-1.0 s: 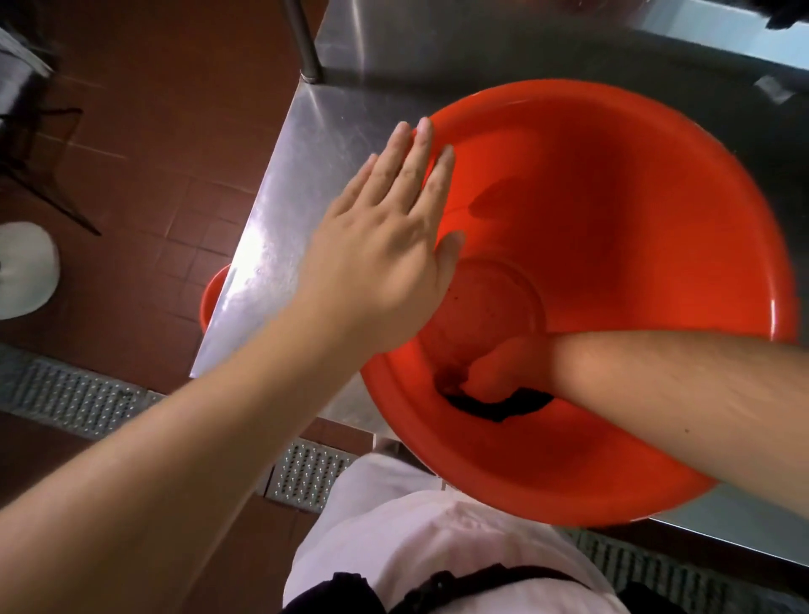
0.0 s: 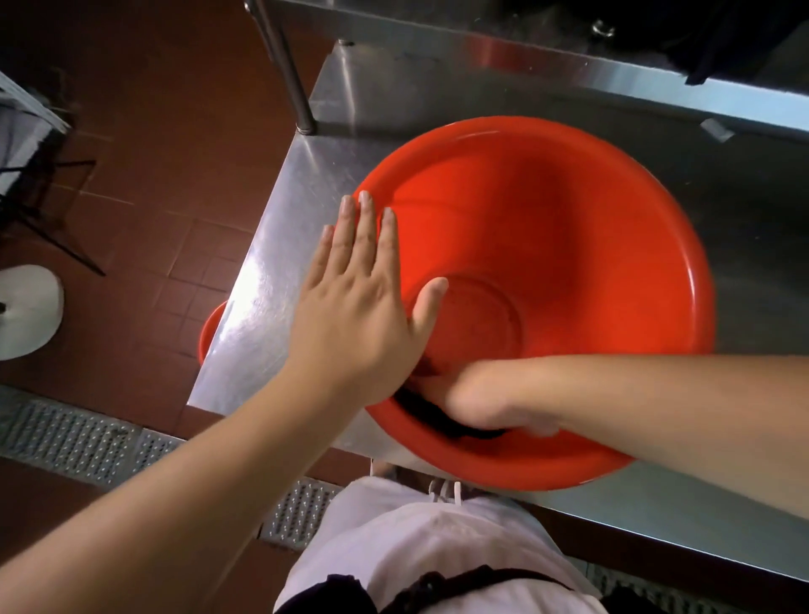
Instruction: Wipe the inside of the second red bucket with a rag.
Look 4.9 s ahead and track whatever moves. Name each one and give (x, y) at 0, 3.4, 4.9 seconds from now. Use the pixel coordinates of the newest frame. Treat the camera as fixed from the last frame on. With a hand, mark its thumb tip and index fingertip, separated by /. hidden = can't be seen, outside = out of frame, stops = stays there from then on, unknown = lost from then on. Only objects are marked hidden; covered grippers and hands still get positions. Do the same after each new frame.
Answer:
purple rag with black trim: (442, 417) (424, 302) (431, 319)
left hand: (436, 271)/(377, 204) (431, 291)/(389, 208) (426, 302)/(397, 210)
right hand: (398, 372)/(392, 395) (431, 294)/(417, 295) (422, 330)/(409, 326)

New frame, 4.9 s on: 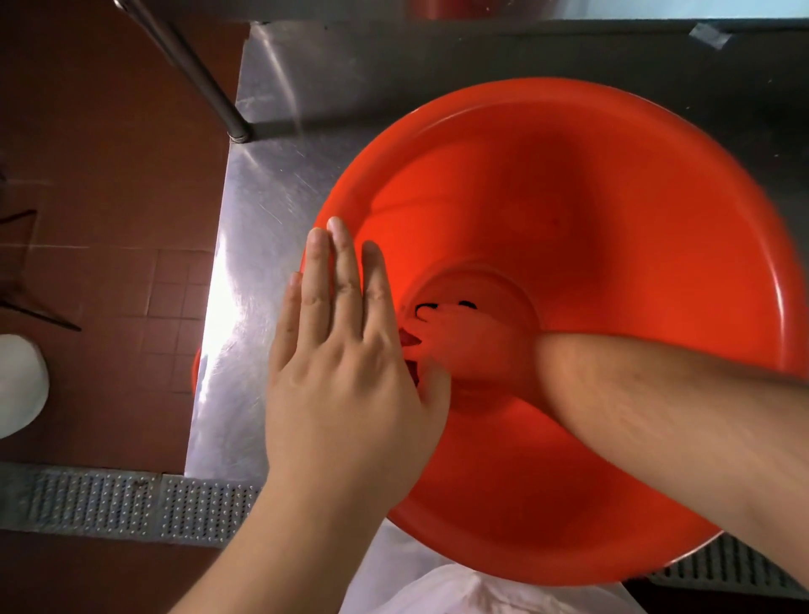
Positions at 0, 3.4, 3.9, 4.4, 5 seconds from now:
red plastic bucket: (556, 329) (553, 326) (561, 335) (556, 355) (534, 356)
purple rag with black trim: (427, 332) (437, 270) (450, 319) (464, 375) outside
left hand: (418, 352)/(356, 246) (419, 357)/(362, 241) (427, 352)/(371, 242) (454, 336)/(371, 235) (447, 335)/(369, 227)
right hand: (420, 347)/(405, 343) (451, 270)/(438, 260) unknown

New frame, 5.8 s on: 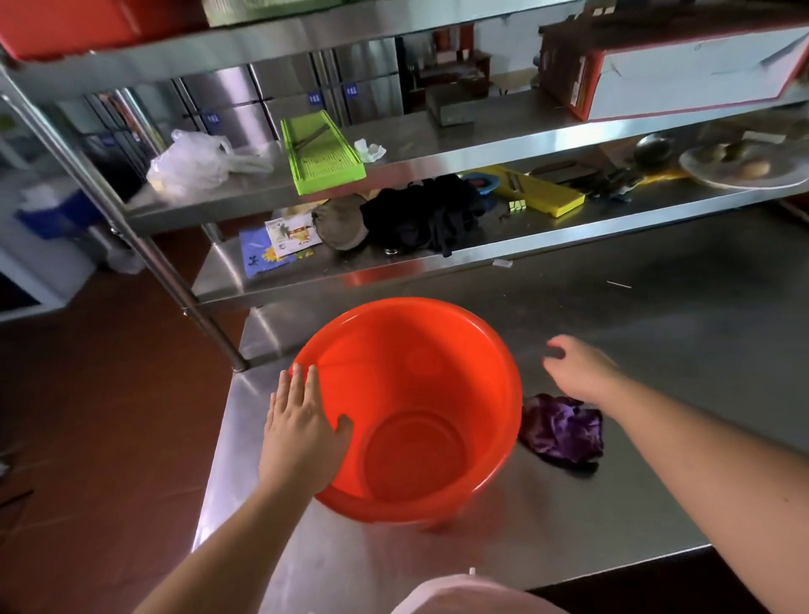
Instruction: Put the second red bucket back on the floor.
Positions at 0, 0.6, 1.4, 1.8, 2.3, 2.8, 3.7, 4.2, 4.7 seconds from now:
red plastic bucket: (403, 408) (407, 407) outside outside outside outside (176, 448) (235, 459) (251, 473)
left hand: (345, 411)/(306, 364) (289, 436)/(297, 430) outside outside outside outside (115, 466)/(126, 456) (182, 488)/(195, 472) (200, 496)/(211, 482)
right hand: (542, 358)/(547, 343) (510, 357)/(503, 370) (227, 542)/(204, 546) outside (18, 585)/outside (113, 459)/(99, 454) (224, 450)/(234, 440) (262, 474)/(273, 465) (272, 490)/(288, 482)

